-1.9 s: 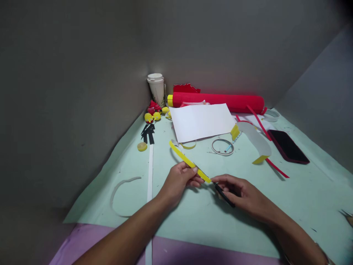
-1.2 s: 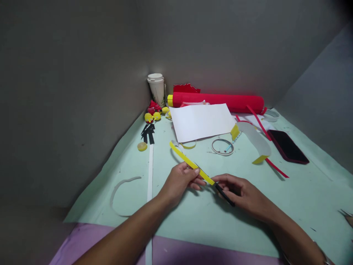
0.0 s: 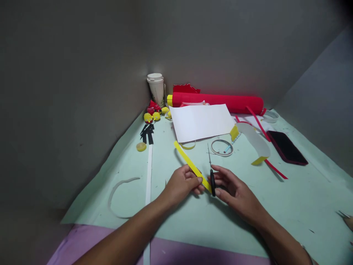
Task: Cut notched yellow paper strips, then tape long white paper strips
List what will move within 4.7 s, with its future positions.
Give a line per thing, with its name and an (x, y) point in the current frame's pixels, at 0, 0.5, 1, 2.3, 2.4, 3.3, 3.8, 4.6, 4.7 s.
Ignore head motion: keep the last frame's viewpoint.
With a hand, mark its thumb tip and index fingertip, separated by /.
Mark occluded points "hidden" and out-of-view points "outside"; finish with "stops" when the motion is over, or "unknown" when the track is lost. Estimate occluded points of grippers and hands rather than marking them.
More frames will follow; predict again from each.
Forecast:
black-handled scissors: (212, 175) (208, 177) (212, 174) (209, 177) (209, 177) (214, 178) (214, 187) stops
notched yellow paper strip: (110, 197) (110, 197) (110, 197) (113, 185) (116, 180) (134, 172) (137, 169) stops
left hand: (205, 179)/(203, 175) (205, 182)/(204, 175) (205, 180)/(203, 175) (189, 165)/(191, 164) (193, 170)/(194, 168) (200, 168)/(200, 167) (192, 166)/(194, 165) stops
right hand: (215, 189)/(211, 168) (212, 190)/(210, 168) (213, 189)/(212, 167) (212, 193)/(207, 172) (212, 194)/(207, 172) (216, 183)/(210, 174) (216, 188)/(210, 181) (219, 196)/(211, 185) (219, 198)/(211, 186)

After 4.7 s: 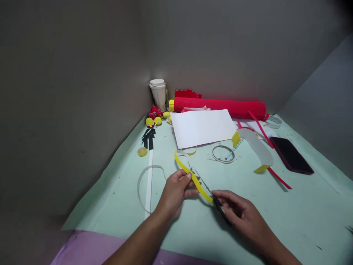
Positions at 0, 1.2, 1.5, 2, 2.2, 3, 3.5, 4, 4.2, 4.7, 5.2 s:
black-handled scissors: (214, 197) (217, 194) (219, 191) (210, 204) stops
left hand: (194, 174)/(195, 174) (191, 176)/(193, 178) (194, 179)/(194, 177) (190, 175)/(188, 174) (188, 174)/(187, 172) (189, 175)/(187, 174) (192, 176)/(189, 176) stops
right hand: (219, 207)/(212, 194) (221, 204)/(215, 190) (221, 197)/(216, 187) (215, 214)/(207, 199) stops

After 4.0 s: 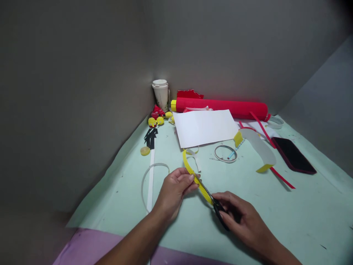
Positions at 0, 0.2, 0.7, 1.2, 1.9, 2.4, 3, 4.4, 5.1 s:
black-handled scissors: (215, 202) (215, 202) (215, 202) (214, 202) (215, 202) (214, 201) (233, 179) (223, 130) (224, 132)
notched yellow paper strip: (195, 179) (196, 179) (197, 180) (196, 178) (196, 178) (197, 179) (199, 181) (211, 180) (210, 192)
left hand: (197, 175)/(193, 174) (197, 176)/(194, 175) (198, 177)/(195, 176) (196, 174)/(195, 175) (195, 174)/(194, 176) (198, 176)/(195, 179) (206, 185)/(201, 182) (214, 205)/(209, 205) (210, 218)/(210, 214)
right hand: (220, 212)/(211, 199) (220, 212)/(211, 199) (220, 212)/(211, 199) (221, 212)/(212, 199) (220, 211)/(211, 198) (220, 211)/(211, 198) (224, 200)/(232, 170) (214, 141)/(223, 129) (215, 142)/(224, 129)

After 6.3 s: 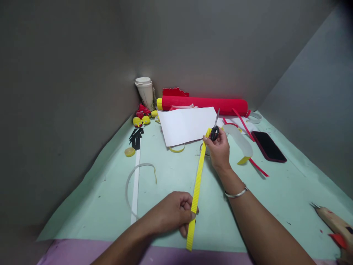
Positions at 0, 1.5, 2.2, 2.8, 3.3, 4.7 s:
black-handled scissors: (215, 130) (198, 136) (194, 137) (195, 137) (189, 139) (187, 140)
notched yellow paper strip: (197, 191) (194, 201) (191, 200) (189, 200) (192, 198) (194, 196)
notched yellow paper strip: (127, 180) (128, 217) (161, 199) (188, 195) (186, 199) (187, 200)
left hand: (196, 219)/(195, 216) (145, 167)/(147, 167) (174, 148)/(174, 156) (179, 154)/(179, 152) (182, 155)/(183, 156) (191, 161)/(191, 163)
right hand: (205, 137)/(215, 127) (192, 146)/(198, 133) (188, 149)/(194, 135) (189, 148)/(195, 135) (185, 152)/(190, 138) (187, 150)/(188, 139)

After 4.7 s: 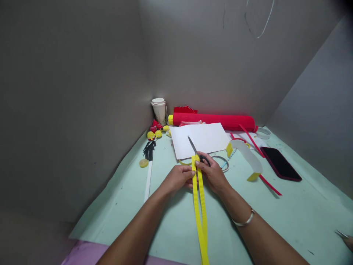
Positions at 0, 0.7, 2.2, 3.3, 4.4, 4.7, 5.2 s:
black-handled scissors: (197, 153) (197, 154) (212, 148) (212, 149) (208, 147) (202, 153) (188, 179)
notched yellow paper strip: (204, 208) (203, 209) (206, 207) (206, 207) (198, 205) (187, 209) (183, 205)
notched yellow paper strip: (197, 210) (198, 210) (201, 206) (201, 207) (194, 204) (183, 208) (179, 205)
left hand: (200, 173)/(200, 175) (201, 171)/(200, 176) (197, 172)/(190, 181) (208, 177)/(206, 182) (203, 189)/(201, 189) (186, 178)/(186, 178) (176, 172)/(176, 171)
right hand: (196, 162)/(197, 153) (196, 163)/(197, 153) (206, 155)/(209, 151) (207, 155)/(209, 152) (207, 154)/(207, 153) (210, 151)/(203, 152) (191, 185)/(191, 181)

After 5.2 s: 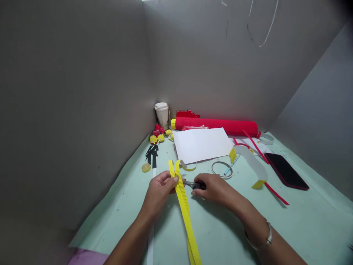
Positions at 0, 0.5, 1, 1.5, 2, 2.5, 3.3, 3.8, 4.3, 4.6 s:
black-handled scissors: (192, 185) (196, 193) (198, 191) stops
notched yellow paper strip: (188, 213) (188, 213) (196, 216) (202, 213) (200, 213) (200, 213) (201, 213) (202, 218) (207, 219) (209, 218)
notched yellow paper strip: (184, 213) (185, 213) (192, 216) (195, 213) (194, 212) (194, 213) (195, 212) (196, 216) (199, 217) (202, 212)
left hand: (180, 177)/(181, 177) (186, 182)/(186, 181) (197, 198)/(199, 197) (204, 208)/(204, 207) (201, 200)/(206, 206) (207, 207)/(207, 211) (206, 211)/(207, 216) (210, 222)/(209, 219) (210, 230)/(213, 228) (211, 236)/(214, 232)
right hand: (195, 191)/(195, 186) (201, 195)/(199, 197) (196, 170)/(190, 176) (200, 167)/(193, 170) (202, 165)/(195, 168) (206, 161)/(197, 166) (205, 162)/(199, 168) (209, 160)/(204, 165) (218, 155)/(214, 159) (223, 154)/(219, 158)

